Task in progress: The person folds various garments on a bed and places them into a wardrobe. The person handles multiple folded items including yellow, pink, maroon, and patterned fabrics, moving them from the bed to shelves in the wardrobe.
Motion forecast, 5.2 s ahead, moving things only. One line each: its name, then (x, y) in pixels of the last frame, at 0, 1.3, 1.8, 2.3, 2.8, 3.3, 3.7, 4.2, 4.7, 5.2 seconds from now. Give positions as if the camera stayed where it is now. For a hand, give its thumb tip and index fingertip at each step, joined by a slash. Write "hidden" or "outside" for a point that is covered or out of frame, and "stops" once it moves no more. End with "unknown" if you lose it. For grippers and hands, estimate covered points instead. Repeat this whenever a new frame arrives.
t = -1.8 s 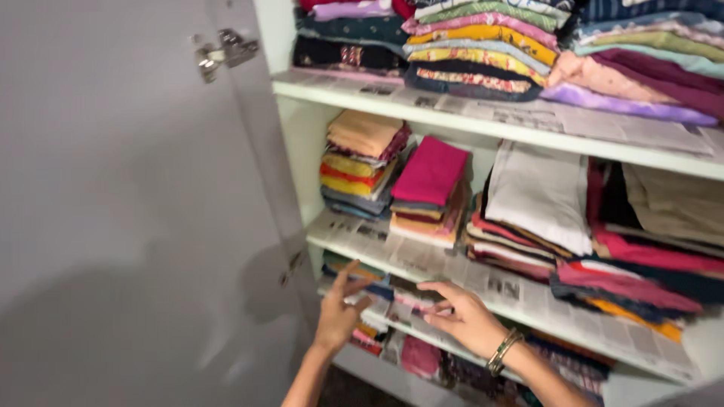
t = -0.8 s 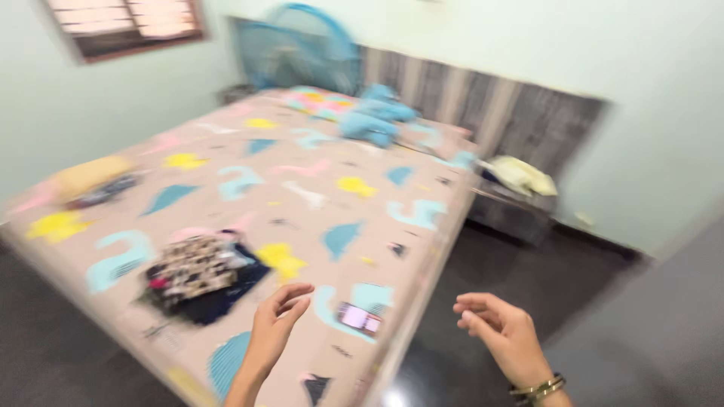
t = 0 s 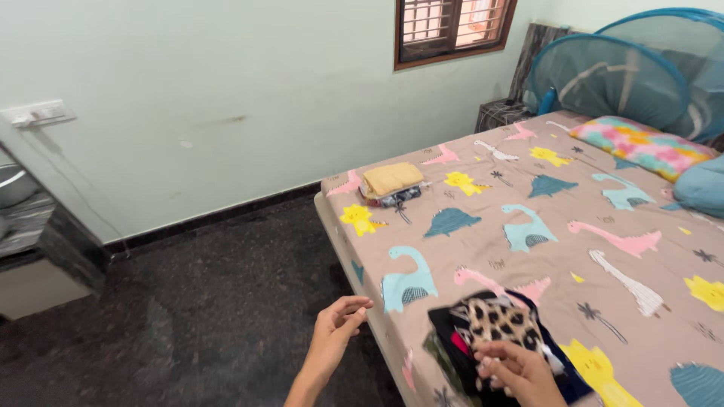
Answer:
folded pale yellow textured garment: (393, 177) (393, 177) (398, 194) (380, 142) (350, 116) (355, 92) (370, 138) (325, 230) outside hidden
left hand: (360, 309)/(368, 304) (348, 144)/(353, 148) (356, 152)/(360, 157) (356, 148)/(360, 154) (343, 111)/(358, 122) (359, 103)/(375, 111) (357, 125)/(363, 137) (374, 242)/(371, 270) outside unknown
right hand: (489, 362)/(483, 348) (403, 203)/(403, 206) (407, 208)/(407, 216) (386, 155)/(391, 156) (369, 129)/(376, 133) (352, 130)/(348, 131) (378, 179)/(391, 180) (315, 297)/(352, 311) outside unknown

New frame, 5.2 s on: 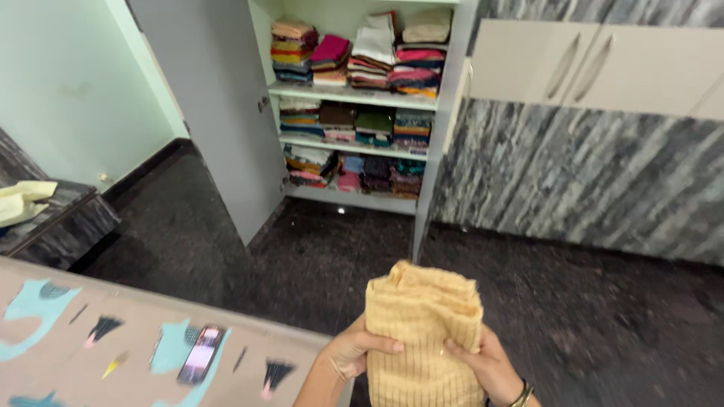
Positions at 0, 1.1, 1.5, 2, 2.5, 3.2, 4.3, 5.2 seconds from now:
folded pale yellow textured garment: (423, 337) (323, 99) (324, 85) (326, 53) (325, 65) (321, 25) hidden hidden
left hand: (401, 345)/(412, 303) (304, 108)/(320, 115) (312, 138)/(314, 137) (332, 90)/(331, 83) (327, 101)/(329, 87) (283, 94)/(283, 89) outside unknown
right hand: (447, 337)/(442, 312) (341, 127)/(342, 127) (339, 93)/(338, 99) (337, 59)/(336, 61) (339, 82)/(348, 81) (333, 81)/(331, 82) (208, 308)/(186, 321) outside

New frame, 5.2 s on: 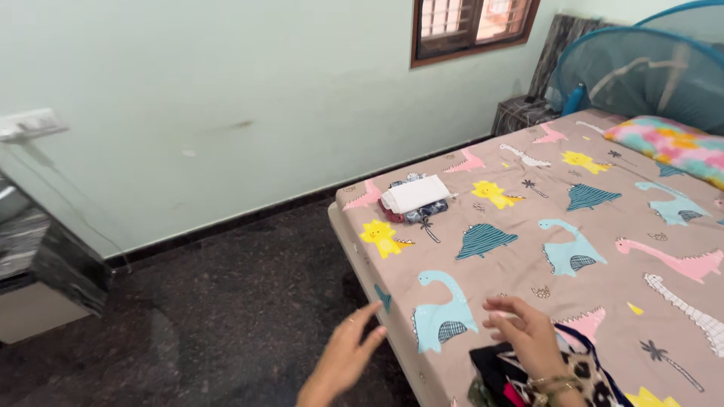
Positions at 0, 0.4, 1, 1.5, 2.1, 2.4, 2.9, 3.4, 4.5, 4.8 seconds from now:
folded white garment: (415, 193) (415, 193) (415, 193) (427, 224) (402, 166) (355, 125) (354, 140) (321, 293) hidden hidden
left hand: (383, 329)/(377, 304) (332, 218)/(333, 213) (358, 164)/(362, 165) (369, 165)/(373, 166) (367, 146)/(373, 145) (353, 130)/(367, 134) (366, 137)/(375, 149) (348, 284)/(341, 317) unknown
right hand: (495, 317)/(490, 303) (391, 228)/(389, 222) (419, 215)/(419, 216) (419, 239)/(426, 245) (404, 169)/(414, 163) (369, 118)/(371, 114) (396, 167)/(410, 178) (309, 363)/(339, 376) unknown

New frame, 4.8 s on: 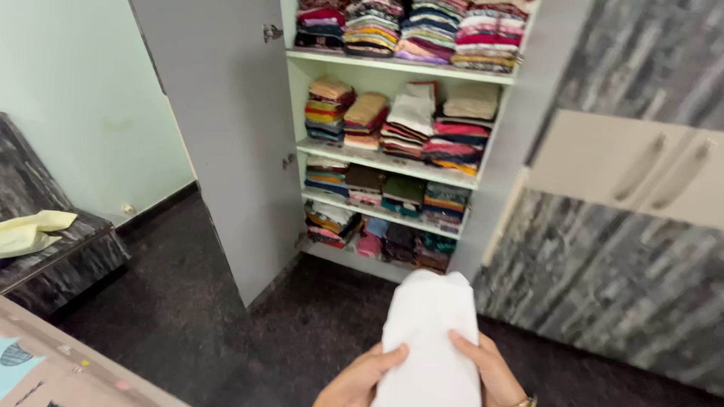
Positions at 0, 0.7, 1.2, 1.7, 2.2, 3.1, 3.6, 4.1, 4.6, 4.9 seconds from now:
folded white garment: (428, 345) (361, 179) (360, 140) (357, 103) (359, 118) (371, 106) stops
left hand: (407, 341)/(416, 339) (350, 191)/(356, 195) (350, 160)/(354, 171) (350, 107)/(356, 118) (356, 127)/(343, 129) (309, 149)/(302, 136) (215, 200)/(207, 194) outside unknown
right hand: (453, 326)/(439, 325) (378, 211)/(377, 209) (373, 158)/(373, 159) (373, 109)/(374, 111) (380, 119)/(389, 119) (361, 130)/(357, 131) (299, 150)/(289, 136) (188, 263)/(157, 245) outside outside

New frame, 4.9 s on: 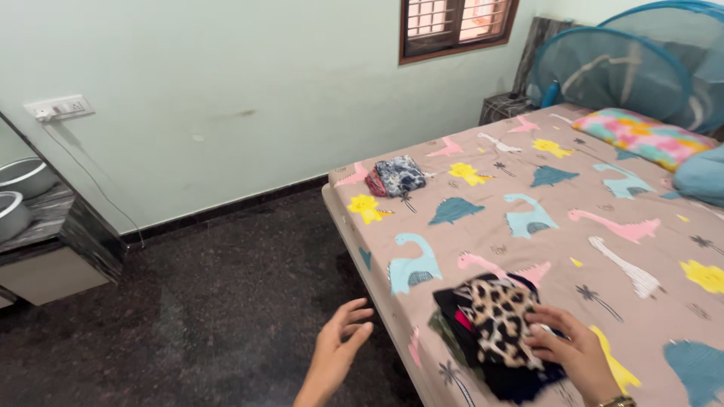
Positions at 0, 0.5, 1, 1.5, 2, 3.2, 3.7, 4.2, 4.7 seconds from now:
folded blue marble-patterned garment: (399, 175) (399, 175) (399, 175) (399, 175) (405, 168) (342, 77) (322, 146) (295, 247) outside
left hand: (368, 323)/(363, 299) (324, 188)/(326, 187) (339, 153)/(344, 156) (361, 143)/(366, 148) (364, 155)/(368, 161) (372, 97)/(373, 102) (369, 173)/(365, 184) (372, 290)/(355, 307) outside
right hand: (541, 332)/(537, 312) (413, 193)/(410, 191) (420, 181)/(413, 190) (412, 218)/(413, 220) (413, 211)/(412, 214) (370, 144)/(378, 140) (336, 240)/(352, 239) (304, 367)/(321, 368) outside

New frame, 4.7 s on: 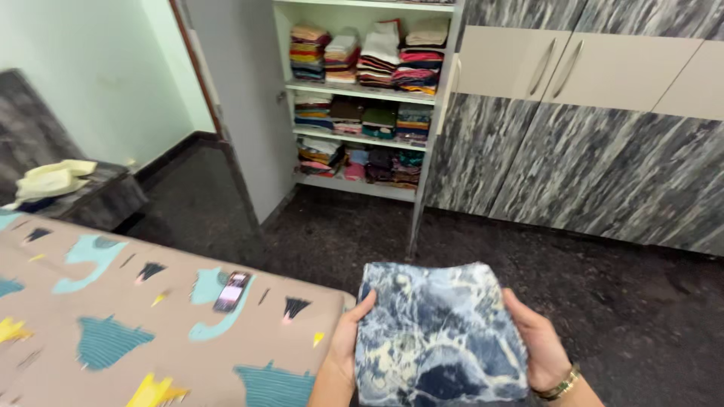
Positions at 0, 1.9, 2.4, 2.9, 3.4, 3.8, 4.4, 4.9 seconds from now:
folded blue marble-patterned garment: (439, 333) (325, 32) (331, 47) (328, 30) (328, 30) (328, 30) hidden hidden
left hand: (377, 303)/(403, 310) (309, 41)/(310, 45) (318, 55)/(320, 54) (318, 57)/(312, 54) (280, 64)/(280, 63) (246, 113)/(239, 112) (306, 257)/(293, 269) outside
right hand: (499, 307)/(471, 313) (345, 42)/(345, 45) (344, 51)/(345, 53) (338, 53)/(345, 43) (328, 59)/(325, 55) (286, 80)/(275, 74) (267, 186)/(250, 191) (272, 346)/(254, 367)

